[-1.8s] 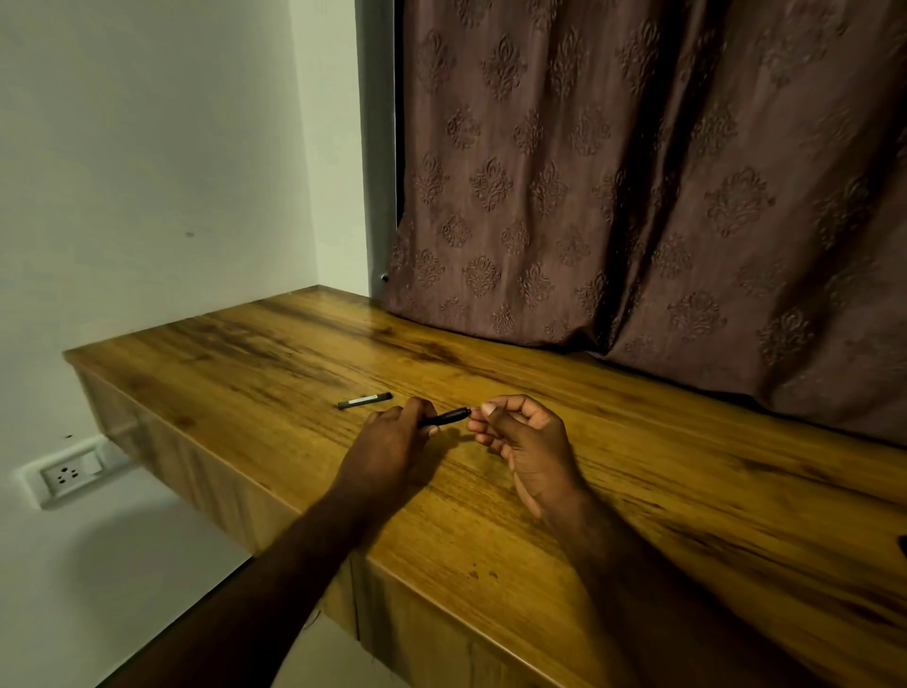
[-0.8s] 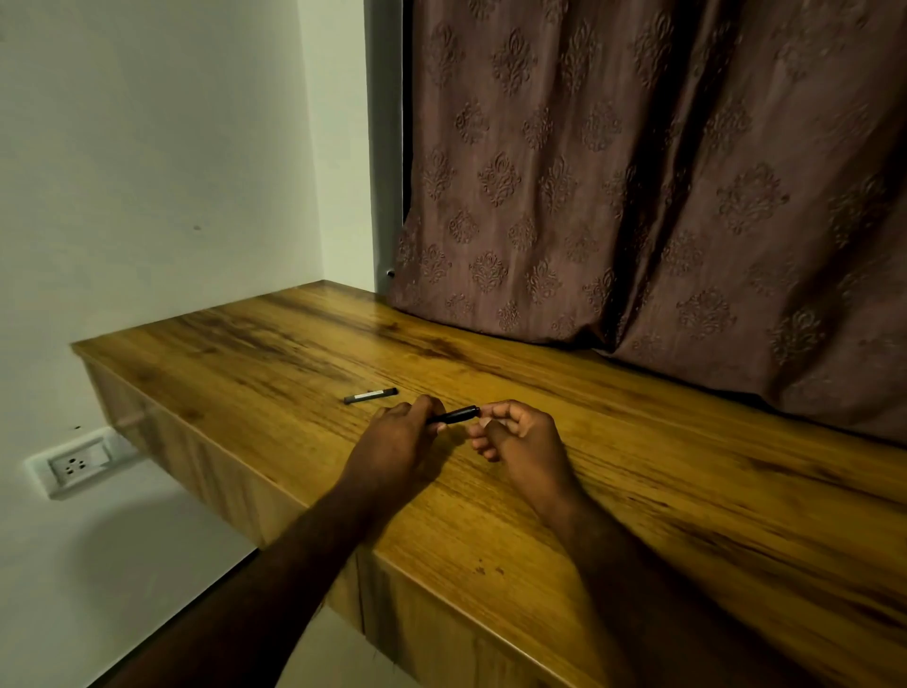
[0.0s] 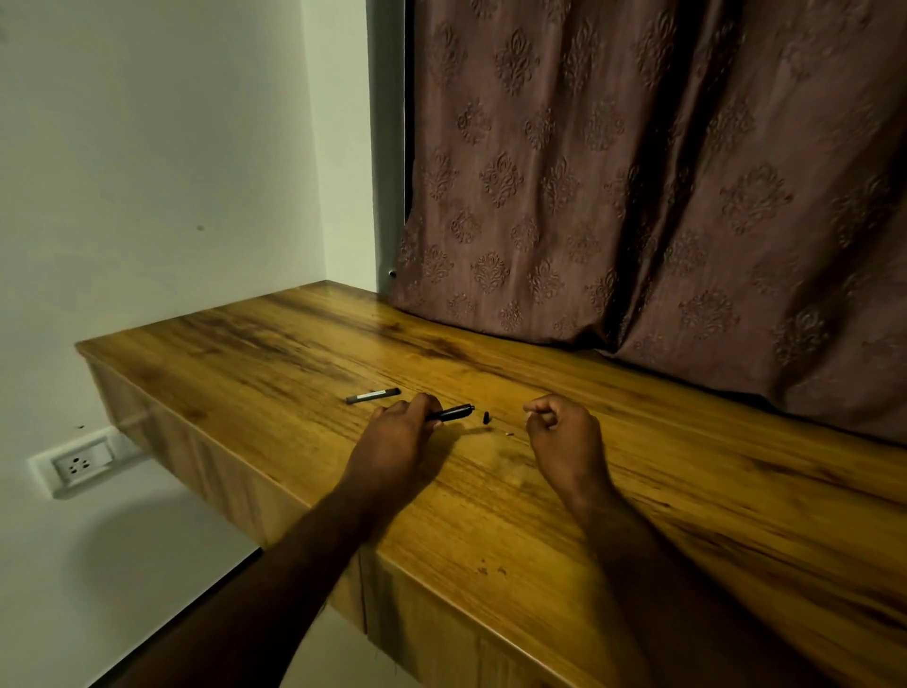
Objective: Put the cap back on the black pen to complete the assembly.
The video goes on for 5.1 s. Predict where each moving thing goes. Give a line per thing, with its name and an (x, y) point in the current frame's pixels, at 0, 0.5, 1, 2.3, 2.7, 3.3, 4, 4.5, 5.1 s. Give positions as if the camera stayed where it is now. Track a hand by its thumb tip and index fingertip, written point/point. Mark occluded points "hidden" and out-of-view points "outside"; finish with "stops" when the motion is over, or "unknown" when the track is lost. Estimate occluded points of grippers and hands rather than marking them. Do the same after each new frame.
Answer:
tiny pale pen plug: (509, 434) (510, 427) (482, 415) (479, 417) (479, 416) (480, 417) (480, 419) hidden hidden
left hand: (447, 422)/(441, 415) (448, 420)/(445, 403) (452, 431)/(449, 414) (446, 440)/(452, 417) (451, 435)/(453, 416) (435, 446)/(451, 416) (441, 434)/(453, 414) (444, 443)/(453, 416) (426, 433)/(439, 406)
right hand: (534, 415)/(524, 408) (513, 428)/(506, 433) (489, 419)/(481, 413) (482, 418)/(476, 417) (490, 415)/(480, 415) (486, 418)/(476, 424) (485, 422)/(480, 419) (481, 418)/(475, 423) (496, 420)/(496, 409)

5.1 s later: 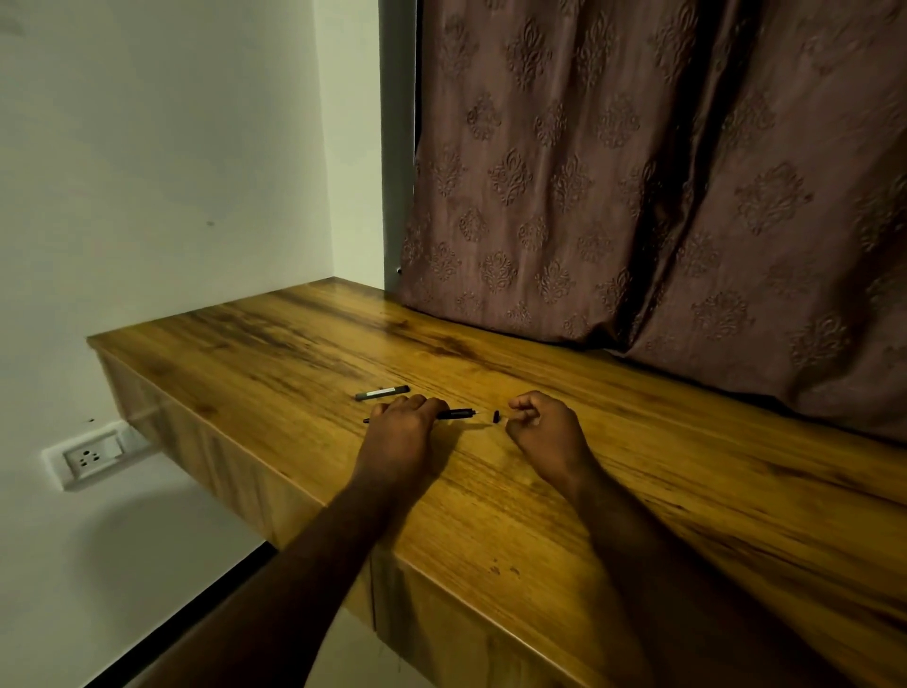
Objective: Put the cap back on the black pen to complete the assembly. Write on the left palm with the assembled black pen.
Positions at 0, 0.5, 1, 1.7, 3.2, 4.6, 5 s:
black pen: (431, 416) (434, 416) (434, 418) (436, 419) (529, 379) stops
left hand: (436, 432)/(449, 404) (444, 431)/(450, 407) (446, 437)/(454, 411) (457, 434)/(461, 406) (423, 384)/(492, 427) stops
right hand: (507, 419)/(506, 408) (504, 413)/(501, 410) (489, 414)/(487, 409) (485, 398)/(483, 423) (567, 323)/(542, 359) stops

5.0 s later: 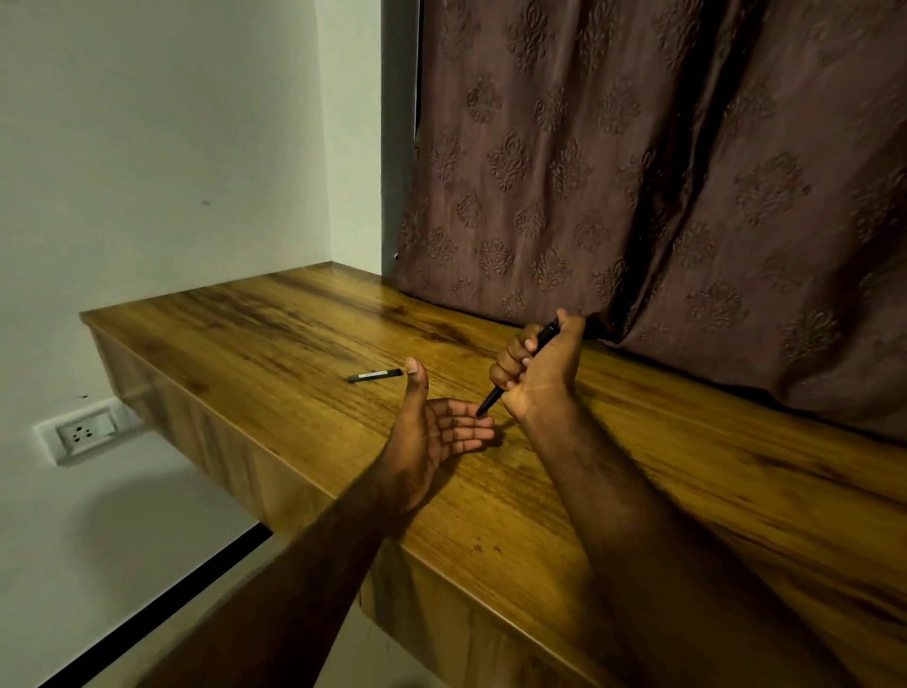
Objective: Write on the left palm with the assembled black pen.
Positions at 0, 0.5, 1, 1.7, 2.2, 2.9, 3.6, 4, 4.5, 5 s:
right hand: (557, 311)/(533, 348) (556, 312)/(534, 347) (555, 311)/(533, 348) (556, 306)/(532, 347) (544, 299)/(526, 342) stops

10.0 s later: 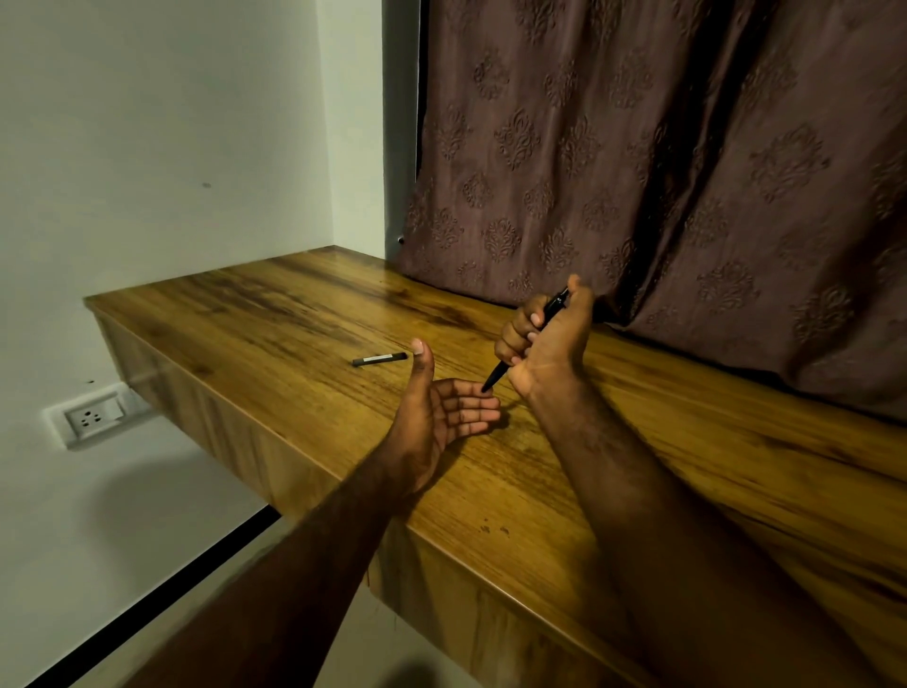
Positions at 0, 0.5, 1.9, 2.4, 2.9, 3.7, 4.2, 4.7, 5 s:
black pen: (526, 339) (524, 338) (519, 342) (517, 343) (518, 343) (517, 341) (517, 342) (506, 326) (493, 331)
left hand: (419, 345)/(491, 393) (421, 347)/(494, 397) (425, 347)/(491, 396) (426, 347)/(494, 396) (427, 347)/(495, 396) (428, 348)/(494, 395) (427, 348)/(493, 395) (420, 345)/(489, 386) (408, 343)/(478, 378)
right hand: (567, 281)/(539, 322) (561, 281)/(538, 321) (554, 282)/(533, 322) (550, 281)/(530, 321) (551, 280)/(530, 323) (553, 280)/(529, 322) (552, 281)/(528, 323) (523, 295)/(510, 294) (504, 296)/(520, 268)

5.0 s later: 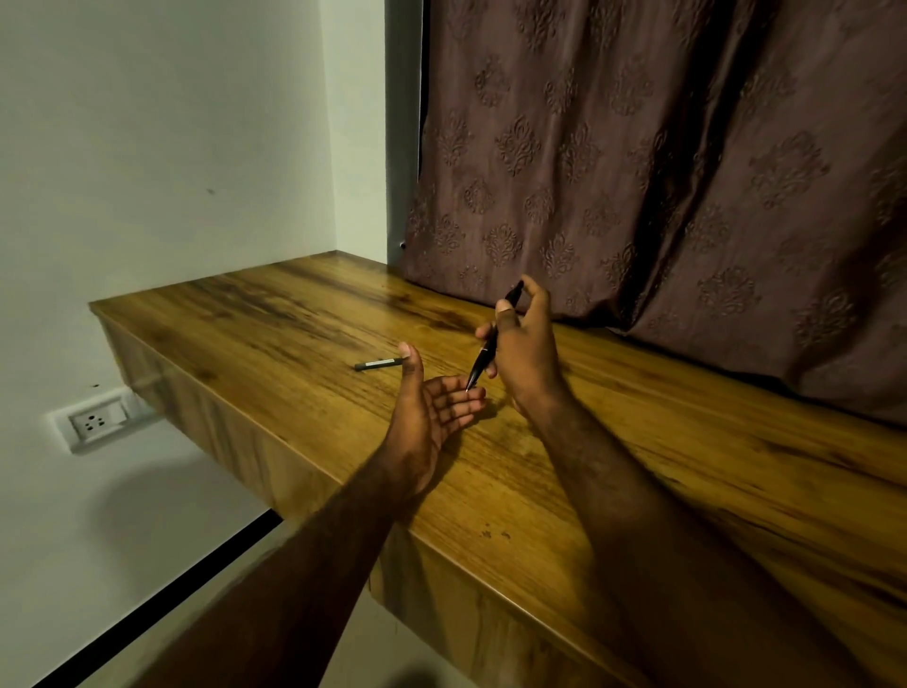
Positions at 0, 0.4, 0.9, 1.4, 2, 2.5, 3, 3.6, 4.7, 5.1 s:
black pen: (495, 336) (505, 339) (517, 351) stops
left hand: (410, 348)/(479, 383) (413, 350)/(478, 383) (424, 351)/(487, 396) (429, 353)/(493, 403) (427, 352)/(492, 403) stops
right hand: (505, 301)/(522, 274) (515, 307)/(535, 279) (515, 333)/(554, 293) (518, 341)/(556, 296) (518, 339)/(558, 286) stops

